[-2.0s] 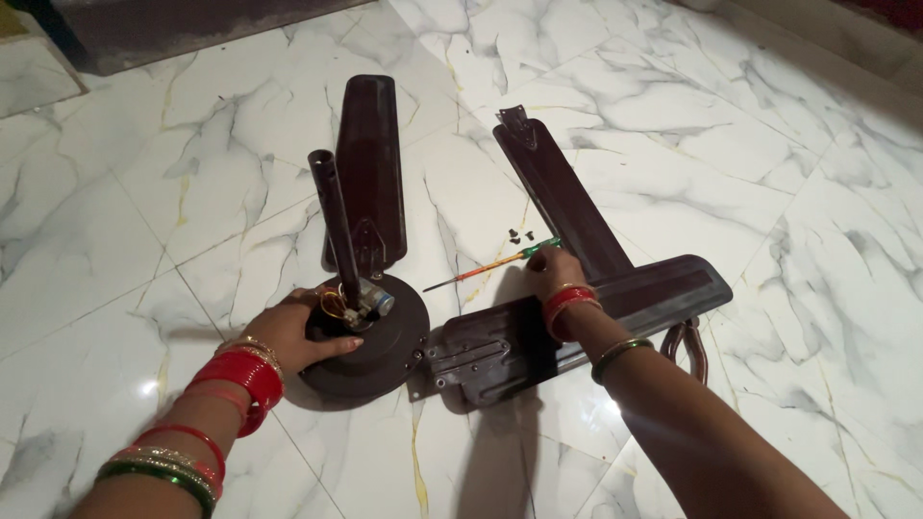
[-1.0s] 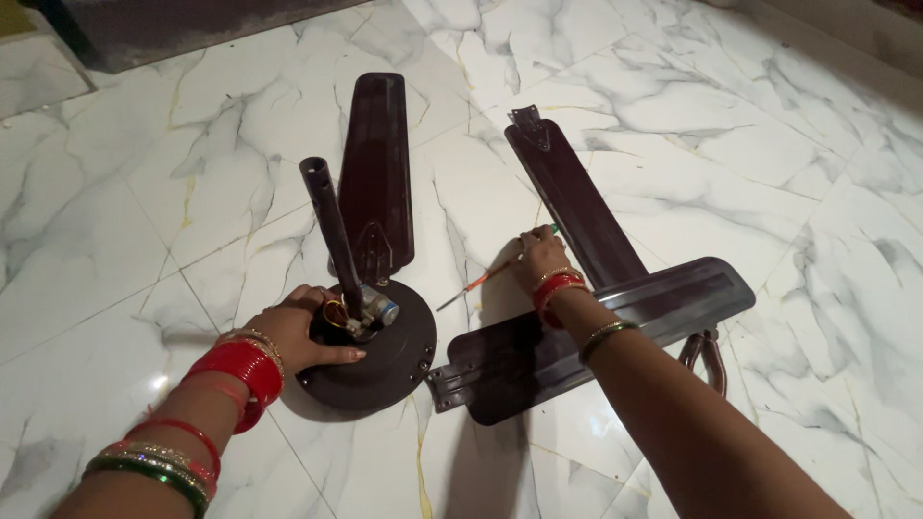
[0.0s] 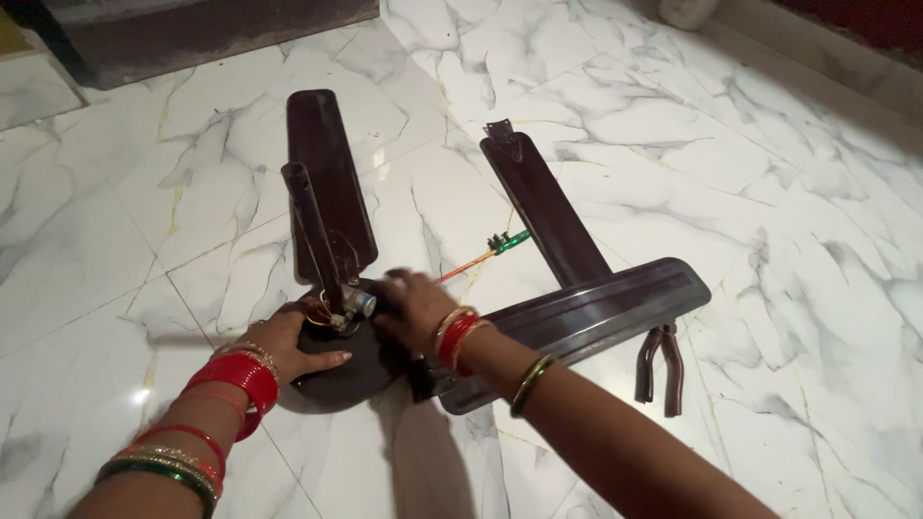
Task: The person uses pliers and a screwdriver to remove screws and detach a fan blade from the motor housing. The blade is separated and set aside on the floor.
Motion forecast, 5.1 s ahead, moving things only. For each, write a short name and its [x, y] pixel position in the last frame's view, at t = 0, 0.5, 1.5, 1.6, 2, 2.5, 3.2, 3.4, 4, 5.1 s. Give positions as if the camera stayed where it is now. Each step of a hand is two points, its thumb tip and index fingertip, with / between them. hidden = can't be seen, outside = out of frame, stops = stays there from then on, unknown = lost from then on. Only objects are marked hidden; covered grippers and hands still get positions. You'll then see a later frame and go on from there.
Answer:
dark brown fan motor with downrod and one blade: [346, 343] [347, 351] [357, 336] [359, 338] [364, 338] [370, 329] [370, 329] [370, 329] [370, 329] [359, 316]
dark brown fan blade with bracket: [570, 326] [570, 326] [560, 317] [565, 314] [578, 317] [597, 275] [567, 203] [555, 224] [540, 214] [548, 204]
left hand: [347, 362]/[315, 311] [356, 369]/[317, 323] [353, 356]/[305, 367] [343, 354]/[305, 362] [368, 351]/[353, 350] [483, 298]/[435, 277] [424, 115]/[418, 170] [430, 104]/[419, 135] [527, 215]/[492, 211] [455, 259]/[444, 250]
right hand: [382, 319]/[379, 279] [374, 343]/[381, 302] [506, 395]/[470, 301] [512, 390]/[474, 297] [523, 391]/[494, 297] [550, 336]/[553, 212] [592, 236]/[636, 184] [623, 241]/[639, 257] [586, 215]/[588, 250] [537, 257]/[580, 213]

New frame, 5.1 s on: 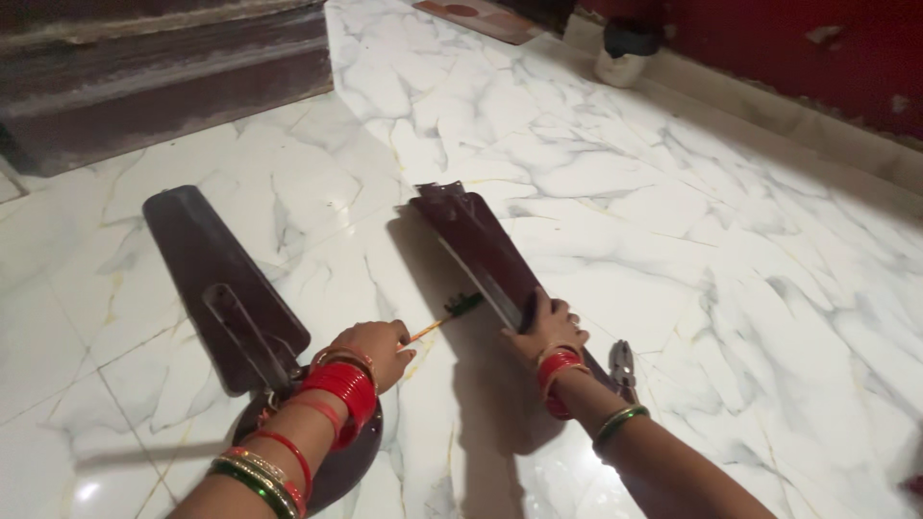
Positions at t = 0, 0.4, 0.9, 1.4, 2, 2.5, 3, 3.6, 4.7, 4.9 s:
dark brown fan motor with downrod and one blade: [306, 430] [304, 426] [304, 430] [308, 442] [298, 452] [243, 481] [227, 491] [200, 476] [182, 464] [196, 450]
dark brown fan blade with bracket: [508, 281] [512, 278] [510, 275] [523, 313] stops
left hand: [412, 353]/[400, 342] [383, 365]/[379, 349] [371, 369]/[370, 358] [344, 400]/[356, 392] [320, 429]/[323, 397] [279, 465]/[285, 430] [219, 507]/[267, 452] [253, 502]/[259, 420] [271, 506]/[247, 391] [266, 504]/[261, 388]
right hand: [502, 335]/[542, 286] [503, 328]/[552, 289] [499, 333]/[552, 297] [463, 346]/[490, 306] [332, 439]/[318, 385] [279, 482]/[314, 416] [251, 502]/[284, 409] [254, 506]/[280, 409] [334, 335]/[331, 337] [353, 334]/[349, 341]

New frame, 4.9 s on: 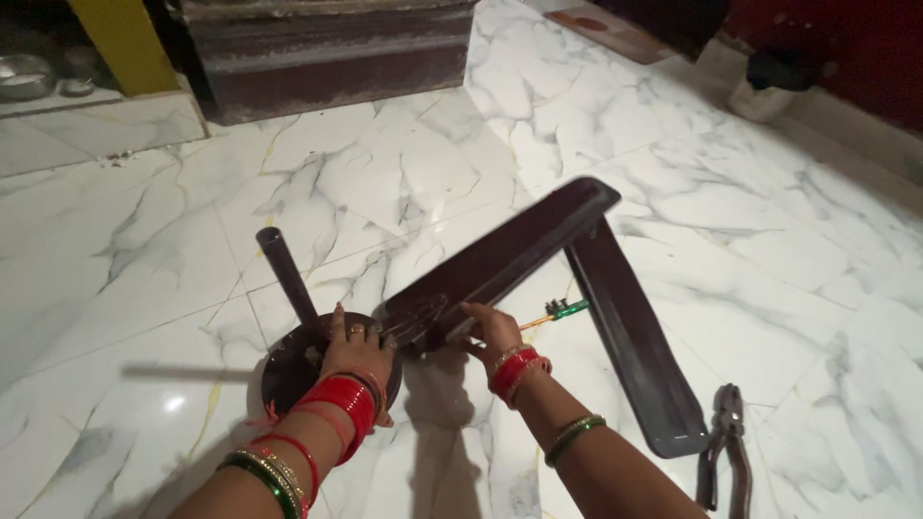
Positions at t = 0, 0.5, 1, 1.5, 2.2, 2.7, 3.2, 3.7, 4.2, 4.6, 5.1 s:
dark brown fan motor with downrod and one blade: [332, 372] [377, 352] [383, 350] [364, 345] [356, 349] [359, 345] [355, 354] [368, 356] [415, 374] [421, 370] [421, 381]
screwdriver with green handle and orange shaft: [538, 321] [538, 321] [538, 321] [532, 328] [563, 352] [519, 356] [505, 354] [533, 357] [580, 402] [584, 424] [586, 424]
left hand: [381, 434]/[386, 334] [404, 417]/[423, 334] [422, 371]/[429, 330] [406, 348]/[408, 329] [399, 354]/[398, 342] [403, 373]/[389, 346] [377, 325]/[352, 335] [376, 327]/[361, 334] [437, 417]/[410, 351] [426, 450]/[404, 349] [411, 461]/[403, 357]
right hand: [471, 305]/[463, 310] [524, 319]/[516, 320] [515, 317]/[512, 312] [532, 358]/[513, 335] [521, 349]/[514, 335] [498, 319]/[494, 338] [487, 320]/[490, 334] [515, 325]/[516, 333] [565, 361]/[565, 375] [571, 381]/[568, 394] [582, 384]/[572, 376]

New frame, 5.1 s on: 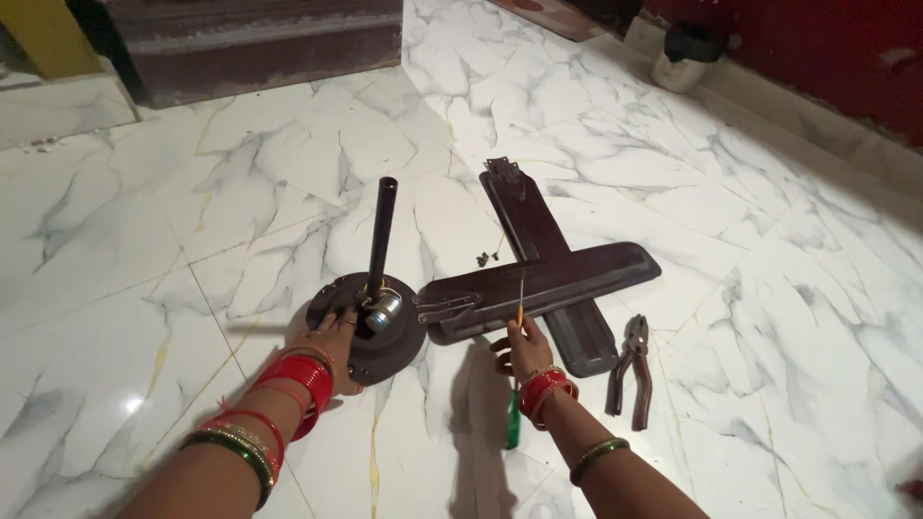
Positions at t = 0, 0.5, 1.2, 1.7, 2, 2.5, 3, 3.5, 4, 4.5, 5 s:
dark brown fan motor with downrod and one blade: [366, 326] [367, 330] [367, 325] [358, 321] [356, 323] [352, 320] stops
screwdriver with green handle and orange shaft: [518, 358] [497, 305] [487, 312] [476, 264] [482, 290] [475, 287] [478, 311] [474, 306] [465, 299] [461, 301] [453, 299]
left hand: [359, 394]/[349, 307] [344, 403]/[354, 317] [347, 403]/[356, 314] [385, 361]/[347, 302] [394, 357]/[339, 288] [399, 354]/[341, 283] [394, 358]/[341, 284] [392, 360]/[343, 285] [397, 360]/[343, 284] [387, 360]/[340, 287] [388, 357]/[335, 282]
right hand: [510, 321]/[504, 317] [486, 288]/[473, 299] [484, 329]/[482, 319] [498, 294]/[490, 277] [509, 294]/[497, 282] [494, 285]/[502, 287] [495, 313]/[496, 308] [483, 306]/[485, 302] [469, 300]/[512, 301] [501, 301]/[515, 297] [491, 304]/[505, 301]

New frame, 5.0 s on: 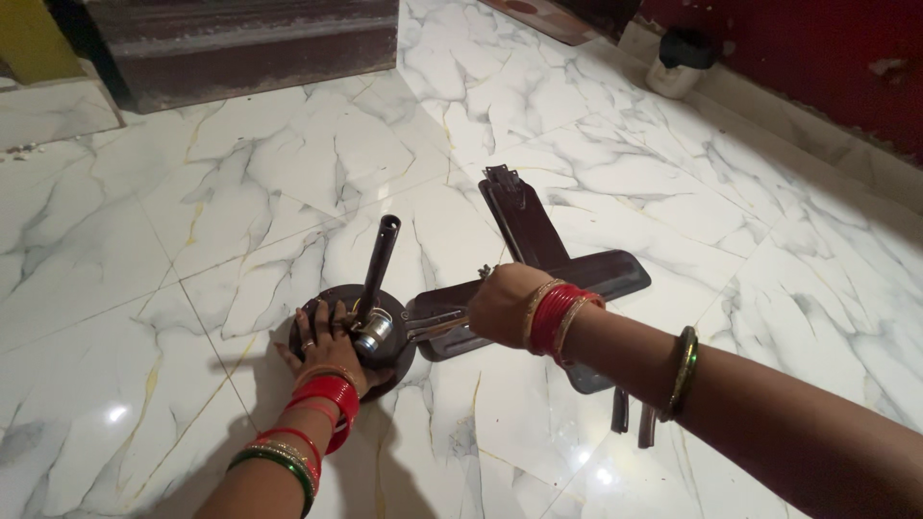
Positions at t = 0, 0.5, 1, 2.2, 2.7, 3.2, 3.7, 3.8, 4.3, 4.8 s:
screwdriver with green handle and orange shaft: [464, 320] [422, 335] [466, 311] [467, 330] [475, 329] [477, 331] [480, 342] [483, 343] [484, 348] [481, 339]
right hand: [504, 325]/[518, 322] [469, 347]/[465, 347] [464, 286]/[478, 270] [476, 331]/[473, 302] [487, 322]/[509, 305] [500, 319]/[521, 310] [518, 343]/[520, 332] [501, 339]/[519, 331] [521, 357]/[518, 318] [498, 337]/[517, 319]

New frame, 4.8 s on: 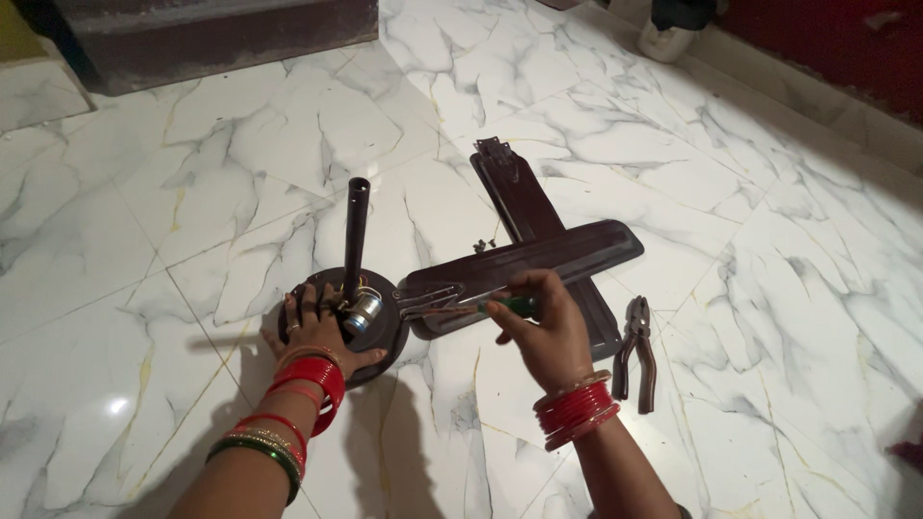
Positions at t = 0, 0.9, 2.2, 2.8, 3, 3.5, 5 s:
right hand: [491, 306]/[510, 287] [503, 287]/[498, 284] [491, 305]/[502, 299] [479, 331]/[499, 309] [459, 314]/[497, 331] [460, 322]/[501, 308] [502, 275]/[504, 271]

